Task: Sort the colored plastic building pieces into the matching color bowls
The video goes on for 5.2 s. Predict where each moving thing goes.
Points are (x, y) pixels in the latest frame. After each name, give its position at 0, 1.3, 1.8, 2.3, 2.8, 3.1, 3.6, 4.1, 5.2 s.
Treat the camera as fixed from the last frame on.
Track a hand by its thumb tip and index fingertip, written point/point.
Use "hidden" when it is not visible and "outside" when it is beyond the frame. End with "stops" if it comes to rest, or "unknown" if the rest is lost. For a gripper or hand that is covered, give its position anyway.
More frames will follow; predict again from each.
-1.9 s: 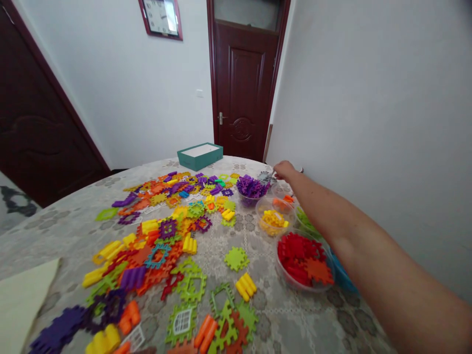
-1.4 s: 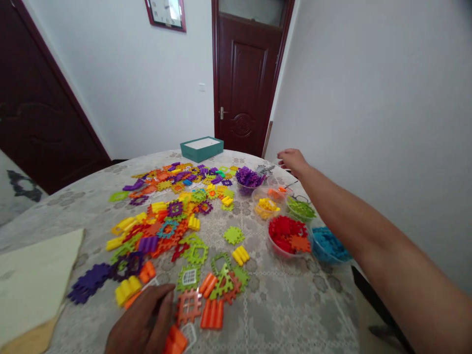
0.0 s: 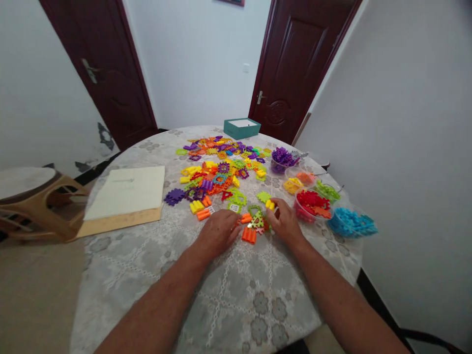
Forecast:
yellow ridged piece: (270, 205) (251, 203) (243, 209) (301, 168) hidden hidden hidden hidden hidden
yellow ridged piece: (196, 206) (213, 198) (234, 210) (298, 171) hidden hidden hidden hidden hidden
yellow ridged piece: (260, 174) (260, 174) (260, 174) (260, 174) (260, 174) (260, 174) (257, 172) (237, 179) hidden
left hand: (241, 227)/(244, 221) (216, 203)/(207, 185) (231, 217)/(230, 194) (205, 202)/(206, 198) (202, 200)/(202, 198) (201, 201)/(202, 199) (197, 199)/(199, 199) stops
right hand: (268, 211)/(268, 202) (248, 203)/(246, 200) (240, 210)/(241, 207) (299, 171)/(299, 164) (298, 177)/(297, 174) (270, 173)/(265, 169) (257, 177)/(258, 171) (234, 185)/(236, 176) (295, 177)/(294, 168)

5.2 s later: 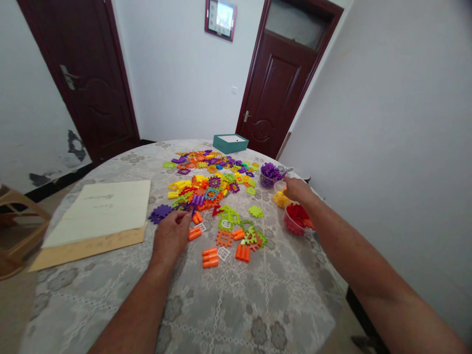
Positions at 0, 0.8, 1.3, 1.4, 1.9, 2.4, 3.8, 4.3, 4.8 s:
purple square frame piece: (214, 182) (214, 182) (214, 182) (215, 184) (215, 181) (211, 199) (281, 171) (281, 171) hidden
left hand: (189, 215)/(190, 217) (192, 221)/(196, 223) (191, 221)/(195, 222) (191, 222)/(195, 223) (191, 222)/(195, 223) (198, 212)/(191, 202) (205, 221)/(203, 222) stops
right hand: (285, 191)/(283, 182) (236, 191)/(238, 189) (220, 178)/(221, 184) (218, 179)/(220, 185) (216, 185)/(221, 181) (212, 202)/(213, 202) (281, 169)/(286, 168) (282, 168)/(284, 168) unknown

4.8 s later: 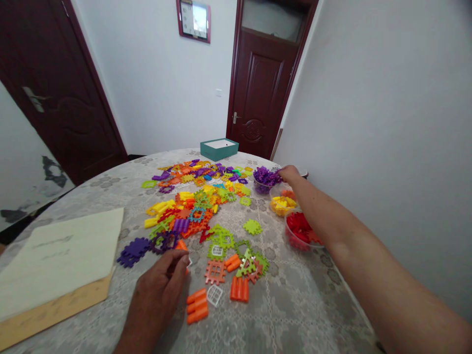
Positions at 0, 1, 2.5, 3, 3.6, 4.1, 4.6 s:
blue square frame piece: (197, 214) (197, 214) (197, 214) (197, 214) (197, 214) (206, 224) (215, 234)
left hand: (188, 259)/(188, 259) (189, 260)/(190, 259) (190, 260)/(191, 260) (190, 260)/(191, 260) (139, 257)/(137, 246) (120, 264)/(113, 254) (168, 256)/(172, 250)

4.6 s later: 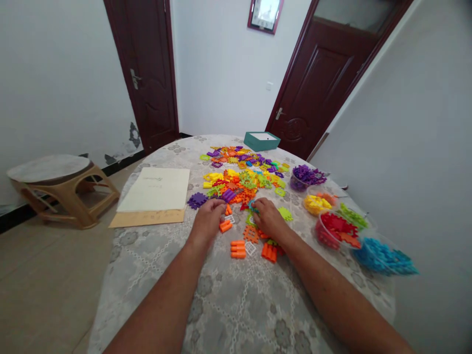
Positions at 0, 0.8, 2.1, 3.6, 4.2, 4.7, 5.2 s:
blue square frame piece: (252, 206) (266, 208) (215, 207) (244, 212) (359, 223) (393, 249) hidden
left hand: (225, 206)/(226, 204) (240, 217)/(240, 214) (213, 203)/(213, 198) (247, 212)/(244, 205) (229, 199)/(229, 201) (220, 200)/(218, 197) (224, 202)/(222, 200)
right hand: (256, 213)/(252, 208) (273, 203)/(269, 206) (260, 226)/(254, 218) (261, 210)/(257, 207) (368, 232)/(364, 225) (410, 250)/(408, 241) (295, 260)/(289, 255)

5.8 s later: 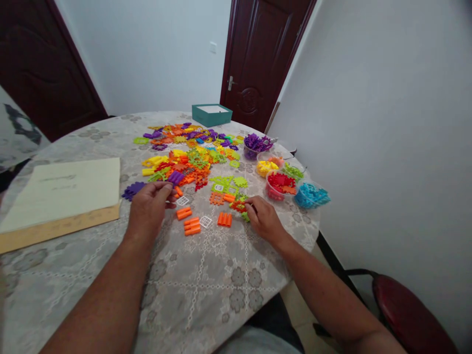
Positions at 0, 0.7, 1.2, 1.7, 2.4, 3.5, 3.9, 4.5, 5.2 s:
orange three-ridge piece: (225, 219) (225, 219) (221, 217) (192, 229) (232, 192) (222, 199) (223, 199) (210, 203) (187, 199)
orange three-ridge piece: (192, 226) (192, 226) (192, 226) (193, 234) (230, 195) (220, 202) (220, 202) (207, 206) (186, 203)
orange two-ridge piece: (184, 212) (184, 212) (184, 212) (184, 212) (184, 212) (184, 212) (202, 220) (198, 208) (190, 199)
dark orange square frame piece: (240, 206) (194, 202) (174, 197) (177, 200) (189, 203) (190, 205) hidden hidden hidden
left hand: (172, 187)/(173, 187) (192, 197)/(192, 196) (170, 193)/(174, 193) (175, 196)/(176, 196) (191, 201)/(191, 198) (189, 205)/(190, 197) (206, 222)/(205, 210) (201, 196)/(204, 205) (189, 194)/(189, 189)
right hand: (247, 207)/(244, 207) (213, 198)/(208, 195) (217, 225)/(214, 215) (190, 238)/(191, 226) (224, 198)/(224, 189) (223, 201)/(215, 192) (225, 202)/(218, 190) (210, 211)/(207, 195) (227, 196)/(224, 188)

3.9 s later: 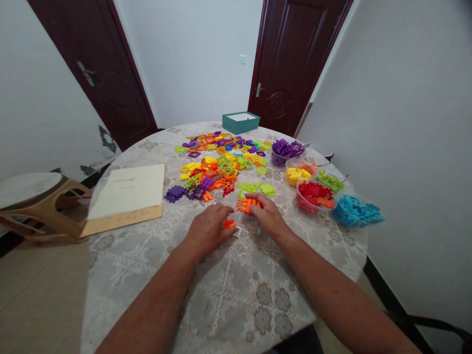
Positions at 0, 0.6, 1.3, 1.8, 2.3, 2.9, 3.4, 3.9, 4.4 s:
orange three-ridge piece: (250, 206) (237, 209) (217, 203) (219, 207) (227, 208) (240, 204) (243, 202) (245, 205) (285, 179)
orange three-ridge piece: (248, 208) (235, 212) (216, 207) (219, 211) (227, 211) (237, 207) (239, 205) (242, 208) (280, 182)
orange two-ridge piece: (229, 224) (227, 213) (220, 203) (223, 206) (224, 204) (235, 201) (237, 199) (240, 203) (280, 175)
orange two-ridge piece: (255, 205) (255, 205) (255, 205) (256, 201) (236, 208) (246, 208) (248, 205) (251, 207) (290, 183)
left hand: (233, 227)/(233, 215) (229, 202)/(232, 210) (219, 199)/(219, 193) (221, 202)/(221, 196) (232, 205)/(229, 196) (237, 206)/(235, 196) (235, 205)/(234, 198) (237, 211)/(238, 202) (230, 207)/(230, 208)
right hand: (252, 209)/(245, 196) (237, 217)/(235, 201) (254, 203)/(251, 194) (252, 204)/(251, 201) (232, 212)/(232, 202) (230, 211)/(235, 199) (233, 209)/(238, 201) (236, 210)/(240, 203) (273, 184)/(276, 173)

